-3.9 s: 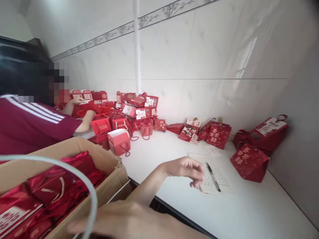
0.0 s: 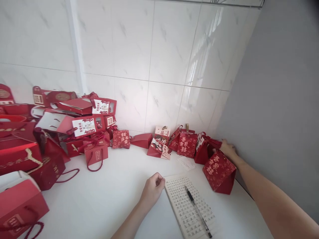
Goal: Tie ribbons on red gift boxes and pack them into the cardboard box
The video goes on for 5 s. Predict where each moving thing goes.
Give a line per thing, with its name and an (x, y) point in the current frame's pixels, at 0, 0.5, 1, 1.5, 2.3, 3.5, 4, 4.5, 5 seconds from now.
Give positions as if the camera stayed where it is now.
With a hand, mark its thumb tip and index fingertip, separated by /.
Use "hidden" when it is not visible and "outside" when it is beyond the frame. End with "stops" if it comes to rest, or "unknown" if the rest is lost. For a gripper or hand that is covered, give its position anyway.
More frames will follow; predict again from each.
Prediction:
red gift box with satin ribbon and gold rope handles: (216, 145) (181, 164) (169, 184) (176, 194) (174, 188) (166, 189) (171, 187) (172, 183) outside
left hand: (165, 179)/(162, 184) (151, 168)/(156, 169) (167, 183)/(161, 168) (172, 198)/(167, 171) (165, 194)/(168, 170) (147, 170)/(139, 175) (117, 164)/(114, 170) (111, 158)/(108, 162) (112, 160)/(104, 161)
right hand: (213, 146)/(224, 138) (186, 177)/(188, 148) (177, 203)/(185, 171) (191, 184)/(191, 190) (195, 176)/(196, 182) (214, 169)/(216, 179) (220, 167)/(224, 179) (229, 166)/(232, 179) outside

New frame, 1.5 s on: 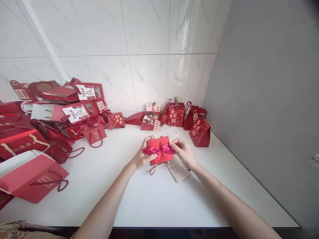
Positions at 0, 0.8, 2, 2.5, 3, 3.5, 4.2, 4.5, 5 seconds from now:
red gift box with satin ribbon and gold rope handles: (160, 151) (159, 148) (153, 149) (157, 148) (156, 144) (139, 189) (153, 197) (173, 199) (172, 197)
left hand: (157, 154)/(154, 138) (151, 152)/(154, 137) (134, 138)/(129, 142) (110, 137)/(108, 142) (103, 134)/(101, 136) (100, 132)/(93, 133) (141, 179)/(134, 187) (159, 197)/(153, 206) (155, 194)/(147, 202)
right hand: (169, 142)/(172, 147) (175, 137)/(177, 142) (192, 130)/(195, 138) (198, 128)/(201, 137) (203, 125)/(206, 135) (227, 163)/(231, 179) (172, 176)/(174, 185) (184, 173)/(182, 178) (191, 188)/(193, 193)

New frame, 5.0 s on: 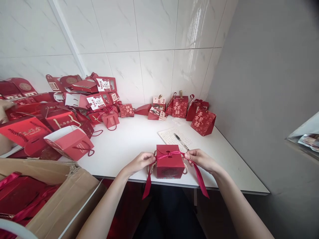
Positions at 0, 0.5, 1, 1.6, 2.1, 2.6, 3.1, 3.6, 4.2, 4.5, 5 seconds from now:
left hand: (157, 157)/(151, 164) (155, 158)/(151, 166) (155, 154)/(149, 162) (157, 157)/(150, 165) (160, 154)/(154, 161) (162, 151)/(161, 155) (169, 146)/(167, 150) (166, 146)/(166, 146) (169, 152)/(171, 154) (166, 149)/(169, 159) (162, 148)/(169, 144)
right hand: (183, 154)/(185, 161) (185, 155)/(190, 163) (191, 153)/(198, 163) (192, 160)/(198, 172) (183, 154)/(184, 161) (169, 151)/(162, 151) (169, 150)/(166, 145) (167, 151)/(171, 150) (169, 149)/(173, 151) (170, 150)/(172, 152) (173, 156)/(170, 155)

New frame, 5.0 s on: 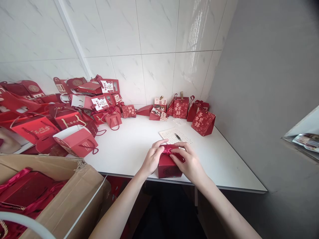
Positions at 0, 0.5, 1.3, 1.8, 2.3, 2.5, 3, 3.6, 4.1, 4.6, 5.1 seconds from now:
left hand: (162, 146)/(170, 143) (161, 148)/(169, 141) (162, 148)/(171, 144) (158, 147)/(165, 154) (166, 154)/(164, 160) (166, 155)/(164, 161) (168, 154)/(172, 152) (166, 155)/(167, 156) (167, 155)/(167, 157) (166, 155)/(165, 158) (165, 156)/(172, 154)
right hand: (173, 154)/(170, 153) (173, 153)/(171, 156) (174, 153)/(171, 158) (187, 152)/(181, 155) (185, 150)/(191, 164) (176, 154)/(186, 164) (177, 156)/(176, 153) (180, 157)/(175, 158) (173, 145)/(179, 165) (174, 155)/(181, 164) (173, 155)/(179, 164)

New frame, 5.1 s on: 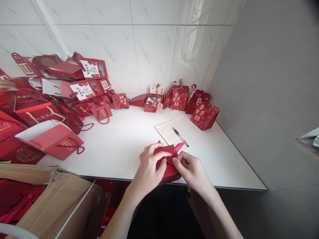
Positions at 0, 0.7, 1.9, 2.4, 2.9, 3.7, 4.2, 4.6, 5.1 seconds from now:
red gift box with satin ribbon and gold rope handles: (168, 165) (170, 166) (163, 166) (163, 167) (164, 168) (164, 170) (164, 168) (163, 170) (158, 168)
left hand: (163, 159)/(172, 156) (164, 160)/(172, 156) (151, 157)/(147, 153) (150, 161)/(146, 170) (147, 160)/(144, 172) (153, 165)/(147, 154) (158, 170)/(157, 158) (147, 162)/(153, 161) (149, 153)/(153, 151)
right hand: (173, 158)/(180, 168) (175, 157)/(180, 167) (173, 158)/(179, 167) (172, 161)/(179, 169) (178, 158)/(184, 167) (168, 187)/(178, 194) (170, 176)/(174, 192) (174, 175)/(181, 191) (165, 183)/(168, 191)

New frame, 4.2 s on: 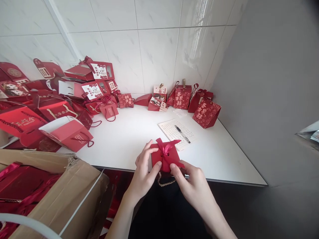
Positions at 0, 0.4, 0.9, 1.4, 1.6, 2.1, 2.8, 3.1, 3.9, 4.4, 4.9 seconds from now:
left hand: (159, 161)/(159, 150) (150, 153)/(156, 153) (152, 145)/(156, 144) (157, 151)/(159, 154) (158, 151)/(159, 155) (157, 155)/(159, 155) (157, 155)/(159, 155) (157, 155)/(159, 155) (158, 155)/(160, 156) (152, 146)/(149, 145) (151, 147)/(148, 156)
right hand: (170, 164)/(174, 179) (174, 164)/(180, 179) (166, 171)/(168, 179) (160, 175)/(163, 186) (157, 178)/(160, 187) (155, 179)/(156, 188) (146, 190)/(148, 197) (163, 181)/(165, 189) (180, 167)/(188, 181) (165, 141)/(175, 152) (170, 147)/(174, 156)

